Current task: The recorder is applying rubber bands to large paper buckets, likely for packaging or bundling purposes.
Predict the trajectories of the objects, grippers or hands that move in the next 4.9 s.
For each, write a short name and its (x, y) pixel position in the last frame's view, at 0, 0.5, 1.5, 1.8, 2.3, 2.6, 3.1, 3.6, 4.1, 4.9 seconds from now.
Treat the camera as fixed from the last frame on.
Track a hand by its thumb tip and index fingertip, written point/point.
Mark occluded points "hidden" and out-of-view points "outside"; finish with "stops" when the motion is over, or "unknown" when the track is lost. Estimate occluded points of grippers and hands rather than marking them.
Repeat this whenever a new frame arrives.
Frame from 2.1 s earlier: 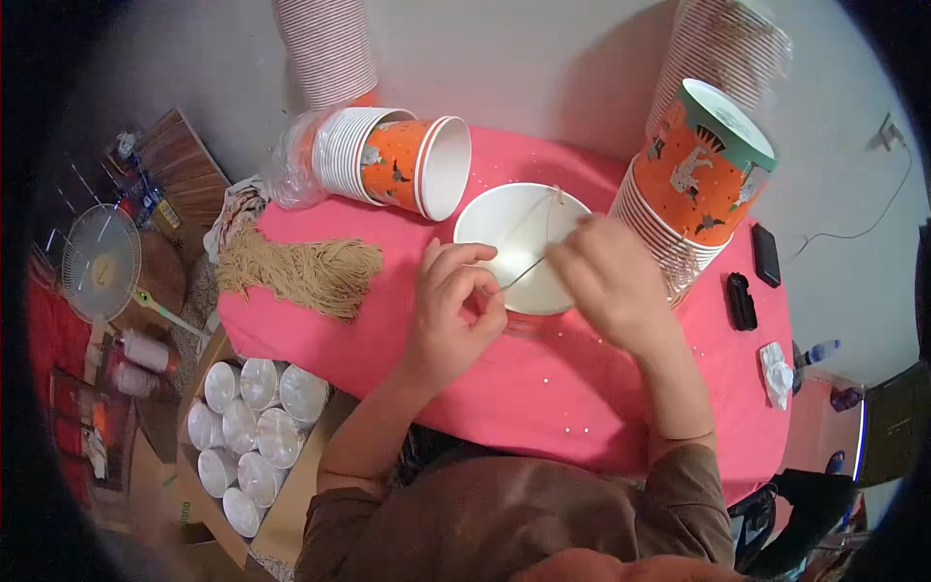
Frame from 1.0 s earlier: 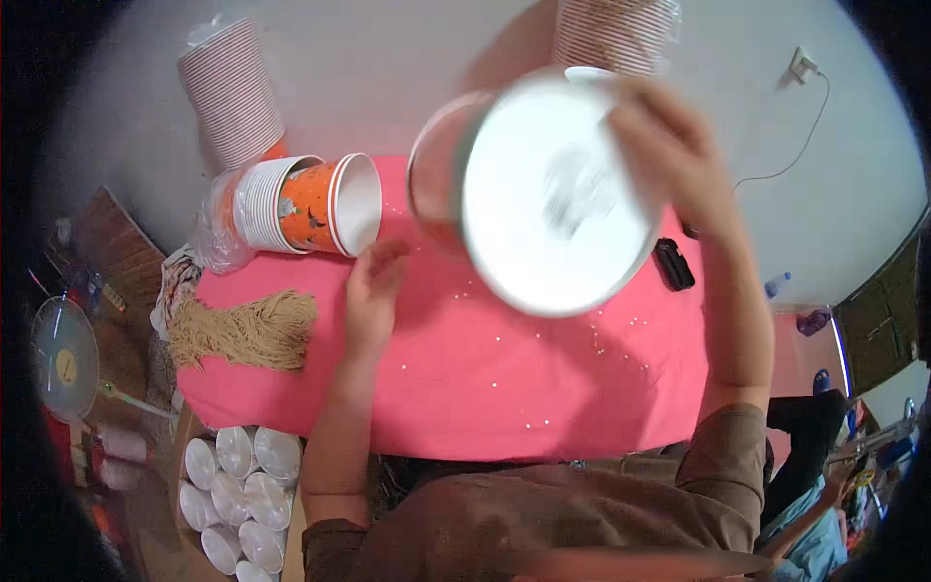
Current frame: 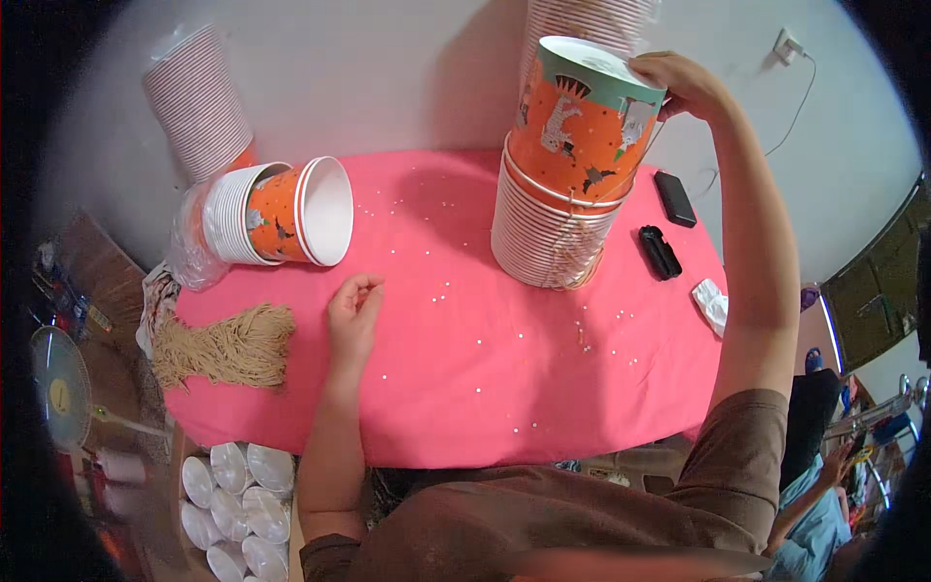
orange Halloween paper bucket: (324, 211) (324, 211) (337, 203) (384, 223) (422, 273) (435, 285) (433, 287) (426, 290) (421, 292) (416, 289)
left hand: (379, 288)/(380, 280) (380, 286)/(381, 278) (317, 271)/(293, 242) (322, 267)/(300, 244) (366, 290)/(358, 271) (337, 334)/(334, 326) (254, 308)/(249, 310) (253, 301)/(249, 300) (260, 307)/(257, 306) (350, 349)/(344, 350)
right hand: (633, 74)/(634, 86) (642, 53)/(639, 57) (324, 255)/(328, 244) (418, 246)/(412, 230) (457, 310)/(462, 291) (424, 363)/(431, 338) (485, 346)/(481, 344) (481, 346)/(468, 337) (471, 342)/(470, 337) (460, 350)/(450, 333)

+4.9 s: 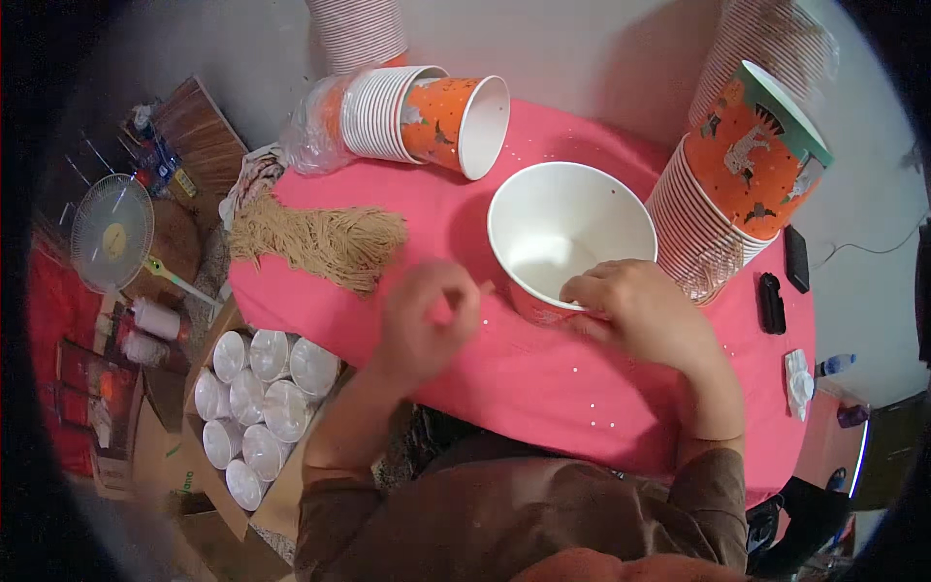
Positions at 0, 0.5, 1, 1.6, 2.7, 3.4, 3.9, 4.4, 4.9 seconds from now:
tan twine string: (473, 291) (427, 284) (429, 281) (633, 269) (567, 231) (522, 274) (531, 266) (533, 270) (521, 287)
left hand: (466, 281)/(462, 279) (501, 295)/(497, 292) (515, 291)/(506, 287) (448, 293)/(455, 277) (535, 285)/(540, 277) (502, 252)/(516, 255) (493, 251)/(507, 251) (500, 277)/(502, 267) (516, 291)/(518, 279)
right hand: (583, 323)/(580, 301) (562, 289)/(568, 282) (541, 280)/(534, 276) (834, 271)/(837, 266) (586, 238)/(587, 235) (536, 289)/(534, 276) (555, 282)/(560, 278) (560, 277)/(562, 263) (536, 287)/(538, 277)

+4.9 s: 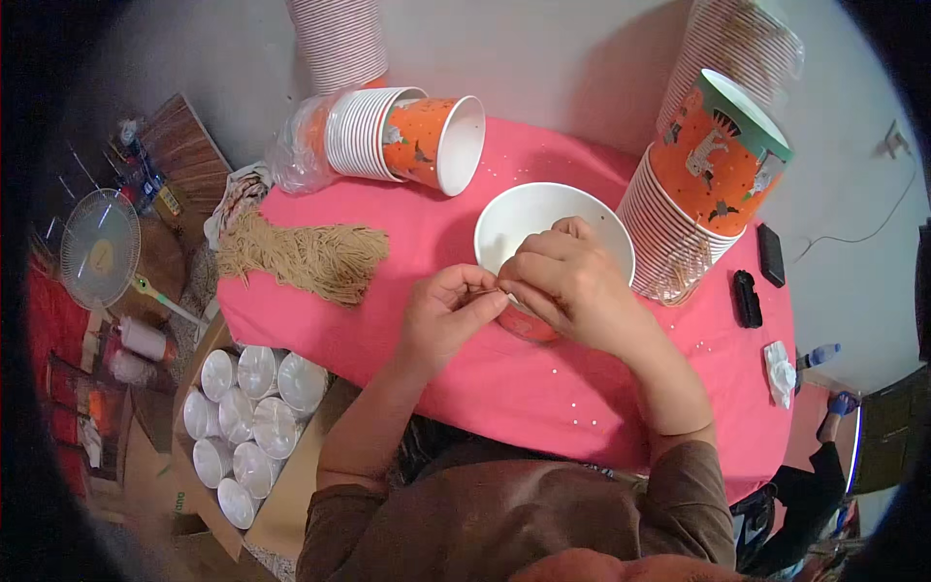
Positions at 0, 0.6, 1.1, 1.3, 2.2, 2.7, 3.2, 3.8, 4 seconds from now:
orange Halloween paper bucket: (551, 259) (551, 259) (551, 259) (551, 259) (529, 254) (527, 254) (531, 254) (556, 239) (556, 239)
tan twine string: (502, 291) (502, 291) (496, 289) (498, 284) (510, 267) (542, 244) (567, 232) (545, 254) (562, 248)
left hand: (497, 296)/(499, 285) (493, 292)/(488, 288) (480, 291)/(484, 288) (484, 289)/(489, 285) (481, 278)/(480, 259) (480, 284)/(478, 275) (505, 337)/(510, 306) (505, 287)/(519, 272) (531, 314)/(548, 318)
right hand: (515, 291)/(517, 280) (514, 296)/(529, 296) (513, 296)/(511, 284) (513, 295)/(511, 281) (540, 275)/(536, 260) (576, 255)/(573, 231) (590, 247)/(587, 221) (566, 278)/(555, 270) (599, 223)/(589, 214)

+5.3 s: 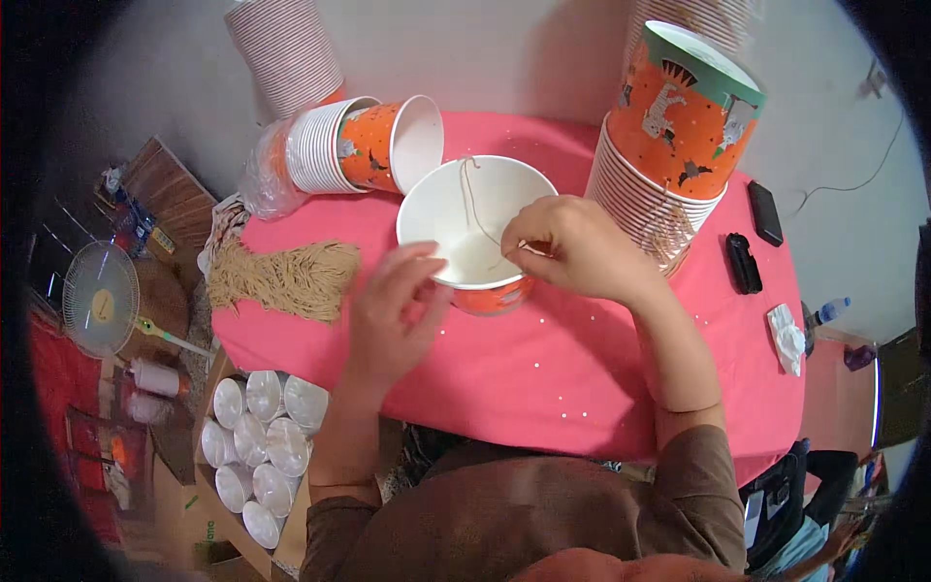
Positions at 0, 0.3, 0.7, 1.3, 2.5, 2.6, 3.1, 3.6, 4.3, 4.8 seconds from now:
orange Halloween paper bucket: (479, 234) (486, 233) (503, 240) (508, 242) (485, 244) (474, 249) stops
tan twine string: (477, 218) (481, 225) (502, 219) (506, 219) (474, 252) (474, 259) (439, 262) (423, 249) (430, 256) (439, 264)
left hand: (440, 288)/(437, 267) (458, 310)/(461, 295) (464, 331)/(468, 319) (465, 335)/(470, 323) (377, 248)/(390, 254) (387, 248)/(395, 246) (431, 260)/(439, 255) (404, 248)/(419, 251) (420, 265)/(429, 261) (435, 269)/(432, 262)
right hand: (522, 251)/(518, 246) (520, 278)/(518, 277) (514, 309)/(516, 310) (508, 317)/(510, 316) (533, 256)/(516, 234) (531, 248)/(521, 234) (433, 239)/(435, 230) (434, 255)/(421, 234) (443, 256)/(444, 246) (433, 262)/(442, 253)

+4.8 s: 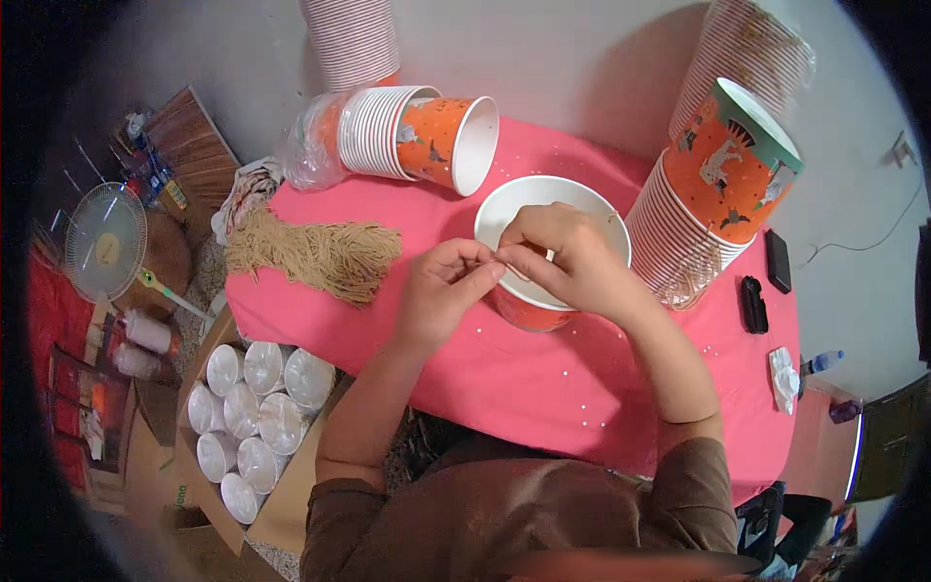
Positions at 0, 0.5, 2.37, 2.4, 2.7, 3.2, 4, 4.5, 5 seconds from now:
orange Halloween paper bucket: (548, 253) (548, 253) (548, 253) (548, 253) (548, 253) (540, 255) (551, 261) (557, 257) (572, 297)
tan twine string: (505, 263) (491, 258) (501, 270) (501, 270) (504, 263) (527, 256) (573, 228) (594, 281) (597, 271)
left hand: (496, 267)/(495, 260) (482, 260)/(481, 253) (477, 266)/(489, 266) (478, 267)/(489, 266) (477, 263)/(486, 264) (476, 280)/(477, 273) (482, 288)/(479, 283) (477, 273)/(502, 240) (512, 254)/(518, 234)
right hand: (505, 260)/(513, 253) (491, 241)/(504, 254) (517, 272)/(513, 262) (518, 271)/(515, 262) (521, 268)/(529, 259) (552, 263)/(551, 252) (625, 211)/(629, 196) (648, 272)/(652, 260) (619, 385)/(601, 333)

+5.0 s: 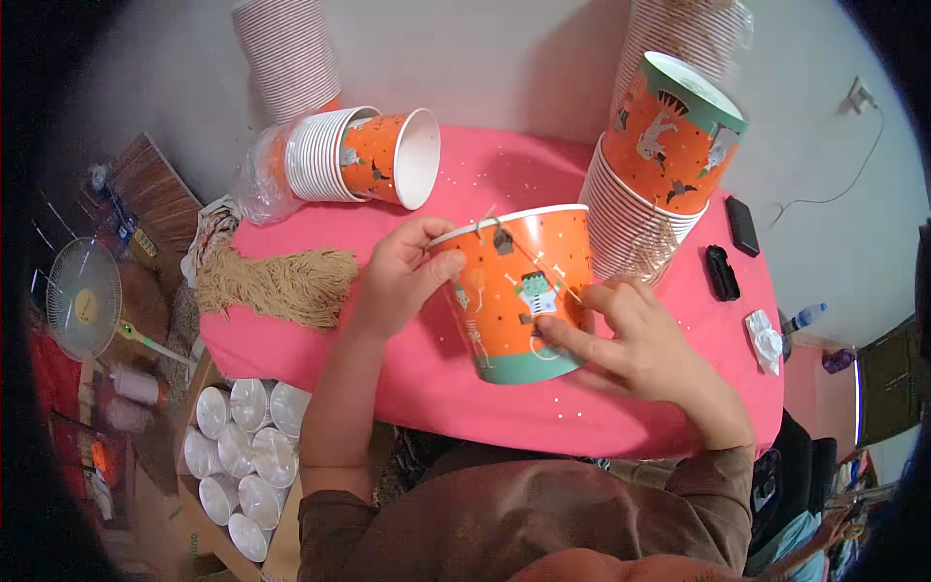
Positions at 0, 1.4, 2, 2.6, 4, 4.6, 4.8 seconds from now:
orange Halloween paper bucket: (519, 294) (680, 123) (679, 133) (671, 129) stops
orange Halloween paper bucket: (388, 157) (388, 157) (388, 157) (388, 157) (509, 243) stops
tan twine string: (541, 265) (707, 188) hidden hidden hidden hidden hidden
left hand: (456, 260)/(460, 239) (442, 260)/(445, 253) (442, 262)/(443, 255) (404, 239)/(398, 221) (430, 293)/(424, 284) (329, 245)/(325, 247) (321, 242)/(316, 243)
right hand: (582, 375)/(551, 326) (732, 79)/(724, 94) (737, 82)/(724, 86) (515, 207)/(502, 173) (498, 313)/(499, 294) (492, 308)/(495, 289) (492, 308)/(495, 290)

